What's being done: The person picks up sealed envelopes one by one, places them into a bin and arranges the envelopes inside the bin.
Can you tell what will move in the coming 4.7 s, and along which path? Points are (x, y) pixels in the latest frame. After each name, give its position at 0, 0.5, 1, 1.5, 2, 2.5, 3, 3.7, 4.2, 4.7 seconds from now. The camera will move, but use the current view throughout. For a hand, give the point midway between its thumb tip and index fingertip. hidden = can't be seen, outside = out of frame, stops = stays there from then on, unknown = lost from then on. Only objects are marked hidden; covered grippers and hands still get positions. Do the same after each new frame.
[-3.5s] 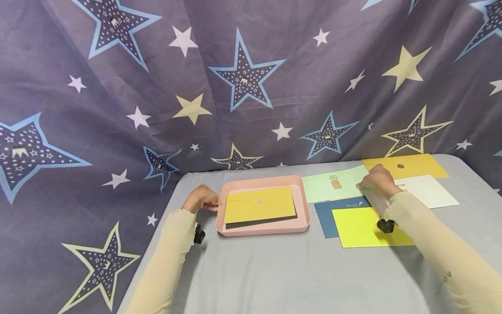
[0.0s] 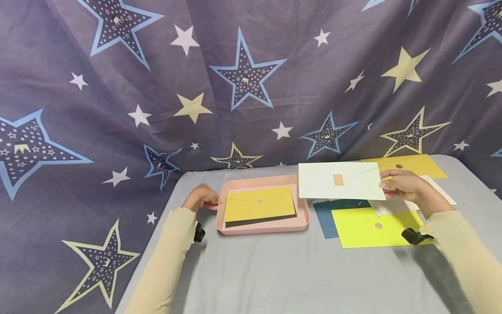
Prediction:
mint green envelope: hidden (316, 182) (302, 187) (287, 190) (282, 191) (281, 190) (275, 193) (267, 194) (265, 195) (261, 196)

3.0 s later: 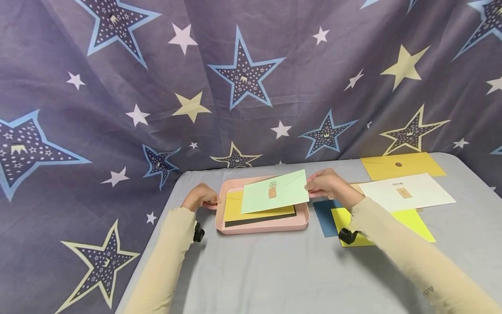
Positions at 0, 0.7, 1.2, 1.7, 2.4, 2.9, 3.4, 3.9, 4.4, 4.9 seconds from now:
mint green envelope: (275, 192) (267, 193) (264, 194) (260, 195) (258, 197) stops
right hand: (298, 186) (290, 187) stops

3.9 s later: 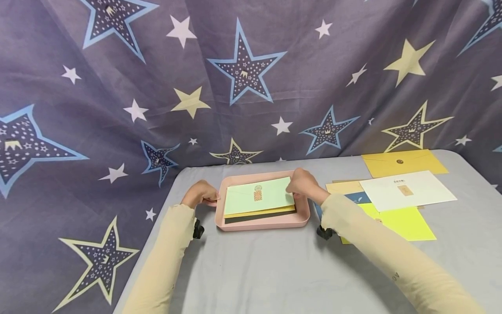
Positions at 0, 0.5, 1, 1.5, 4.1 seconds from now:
right hand: (287, 188) (287, 188) (289, 188) (310, 176) (418, 185)

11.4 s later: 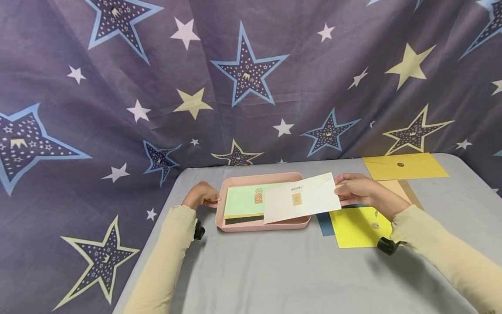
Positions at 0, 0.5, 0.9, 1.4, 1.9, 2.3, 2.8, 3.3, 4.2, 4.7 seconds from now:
white envelope: (300, 198) (291, 201) (285, 202) (277, 202) (274, 202) (271, 203) (268, 205) (266, 206) (260, 208) (259, 209)
right hand: (324, 188) (315, 189) (309, 190) (300, 192) (299, 192) (296, 193) (293, 194) (292, 194) (288, 201) (288, 202)

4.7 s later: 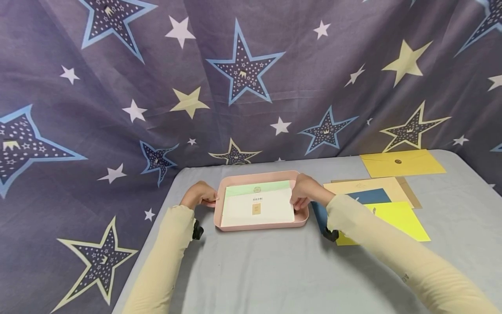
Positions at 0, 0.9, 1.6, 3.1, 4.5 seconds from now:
right hand: (286, 201) (286, 199) (289, 195) (334, 195) (372, 209)

